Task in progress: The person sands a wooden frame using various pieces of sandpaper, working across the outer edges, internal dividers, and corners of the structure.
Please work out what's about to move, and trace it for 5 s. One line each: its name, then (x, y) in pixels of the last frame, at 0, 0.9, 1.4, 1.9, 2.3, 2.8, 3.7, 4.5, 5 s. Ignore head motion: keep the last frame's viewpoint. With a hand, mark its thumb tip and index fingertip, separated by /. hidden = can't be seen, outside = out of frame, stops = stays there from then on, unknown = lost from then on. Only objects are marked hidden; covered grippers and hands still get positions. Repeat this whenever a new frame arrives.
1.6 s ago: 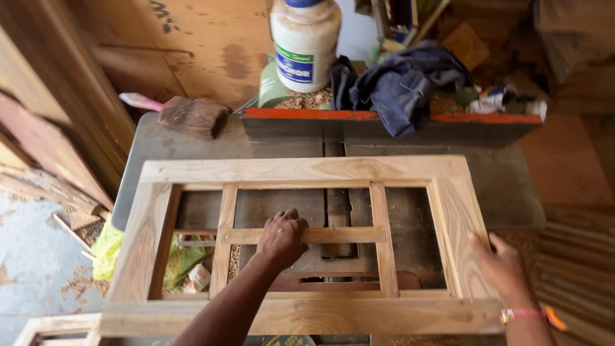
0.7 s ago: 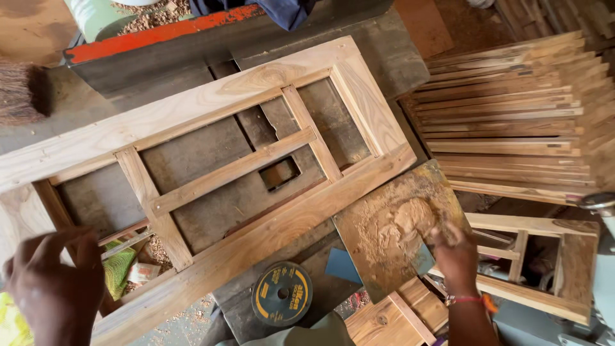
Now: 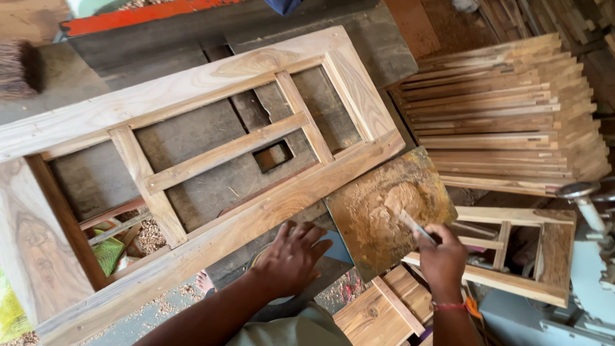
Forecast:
light blue putty scraper: (413, 226) (424, 232) (391, 215) (405, 218) (405, 214) (368, 212) (108, 315) (62, 312) outside
left hand: (319, 276)/(327, 240) (331, 274)/(344, 235) (157, 245)/(95, 227) (299, 213)/(274, 172) (153, 164)/(97, 143) (154, 242)/(125, 212) (53, 287)/(67, 278) (92, 236)/(113, 249) (89, 238)/(110, 249)
right hand: (415, 234)/(420, 230) (422, 235)/(426, 225) (400, 215)/(394, 196) (413, 220)/(403, 194) (409, 211)/(400, 188) (378, 214)/(368, 187) (129, 316)/(97, 304) (74, 312)/(49, 307) outside

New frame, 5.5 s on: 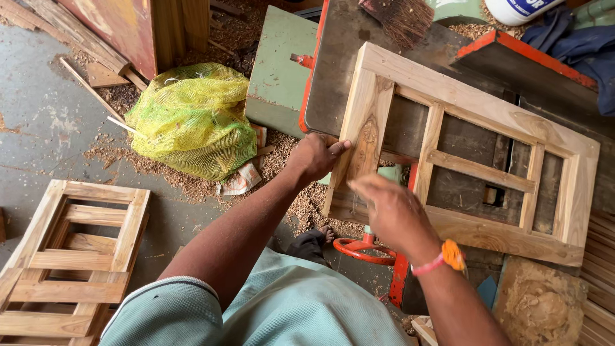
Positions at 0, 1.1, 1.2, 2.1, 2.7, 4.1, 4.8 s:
light blue putty scraper: (361, 191) (348, 212) (363, 190) (350, 235) (352, 194) (355, 219) (346, 202)
right hand: (372, 200)/(350, 182) (359, 222)/(344, 212) (378, 200)/(361, 189) (356, 237)/(342, 213) (361, 204)/(346, 172) (361, 230)/(353, 209) (360, 209)/(343, 188)

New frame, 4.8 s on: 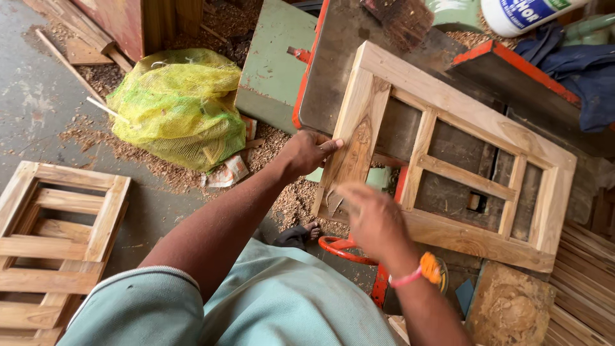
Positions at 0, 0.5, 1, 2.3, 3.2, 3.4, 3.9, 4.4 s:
light blue putty scraper: (341, 200) (363, 204) (346, 223) (343, 202) (335, 221) (349, 223) (345, 208) (352, 191)
right hand: (355, 208)/(339, 186) (373, 213)/(364, 198) (357, 231)/(342, 211) (352, 216)/(340, 193) (341, 252)/(334, 216) (356, 241)/(346, 213) (350, 226)/(343, 194) (363, 202)/(352, 182)

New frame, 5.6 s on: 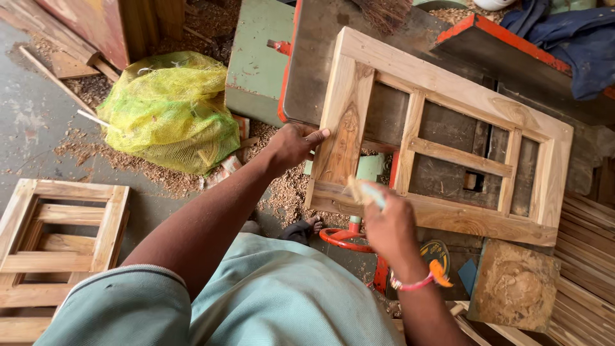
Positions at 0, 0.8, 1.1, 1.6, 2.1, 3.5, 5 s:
light blue putty scraper: (366, 192) (318, 207) (375, 197) (342, 220) (416, 225) (349, 74) (399, 46)
left hand: (329, 130)/(324, 144) (329, 129)/(324, 144) (329, 128)/(323, 142) (333, 125)/(325, 137) (295, 60)/(272, 61) (274, 9)/(275, 49) (269, 7)/(270, 45)
right hand: (368, 200)/(358, 182) (325, 211)/(315, 195) (379, 203)/(370, 185) (339, 225)/(328, 211) (423, 232)/(412, 212) (364, 87)/(348, 62) (404, 47)/(403, 39)

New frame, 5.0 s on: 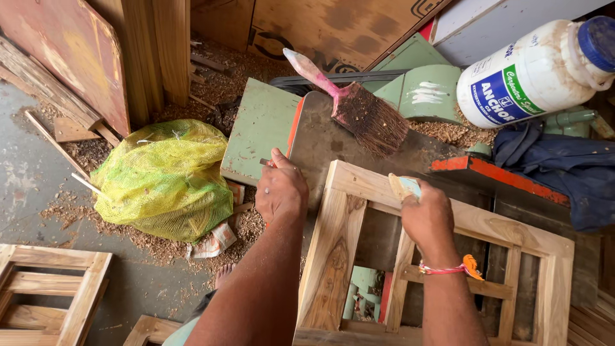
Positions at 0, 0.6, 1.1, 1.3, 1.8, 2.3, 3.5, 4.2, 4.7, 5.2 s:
light blue putty scraper: (405, 188) (329, 212) (393, 195) (393, 226) (393, 319) outside (386, 343) (400, 343) (393, 340) (388, 345)
left hand: (277, 149)/(277, 172) (278, 148)/(280, 173) (281, 143)/(281, 167) (275, 140)/(279, 167) (304, 175)/(326, 152) (357, 265)/(432, 205) outside/(440, 236) (339, 188)/(372, 154) (381, 230)/(449, 201) (397, 278)/(445, 206)
right hand: (409, 193)/(410, 180) (339, 223)/(323, 202) (395, 202)/(387, 183) (399, 236)/(392, 218) (405, 332)/(398, 310) outside/(396, 336) outside/(396, 330) outside/(410, 326) outside/(406, 325) outside/(399, 328)

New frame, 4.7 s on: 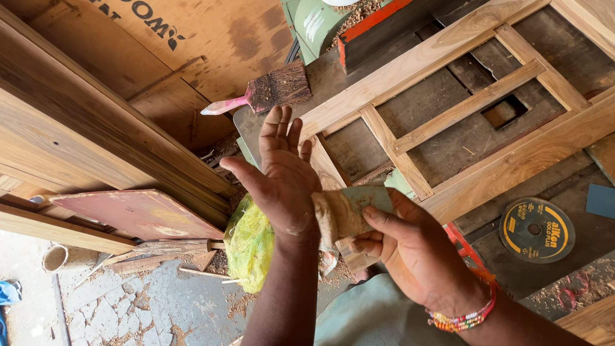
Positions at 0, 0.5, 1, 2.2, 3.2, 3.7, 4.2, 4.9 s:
light blue putty scraper: (353, 213) (352, 220) (367, 207) (359, 242) (432, 191) (446, 228) (386, 309) (372, 300)
left hand: (222, 166)/(277, 106) (225, 180)/(264, 114) (223, 168)/(251, 128) (237, 171)/(218, 139) (240, 170)/(225, 140) (341, 158)/(331, 148) (373, 160)/(361, 150) (350, 152)/(348, 151)
right hand: (373, 210)/(359, 196) (373, 215)/(357, 202) (387, 204)/(374, 189) (380, 242)/(368, 220) (462, 201)/(449, 174) (469, 235)/(467, 200) (419, 295)/(406, 289) (407, 292)/(403, 288)

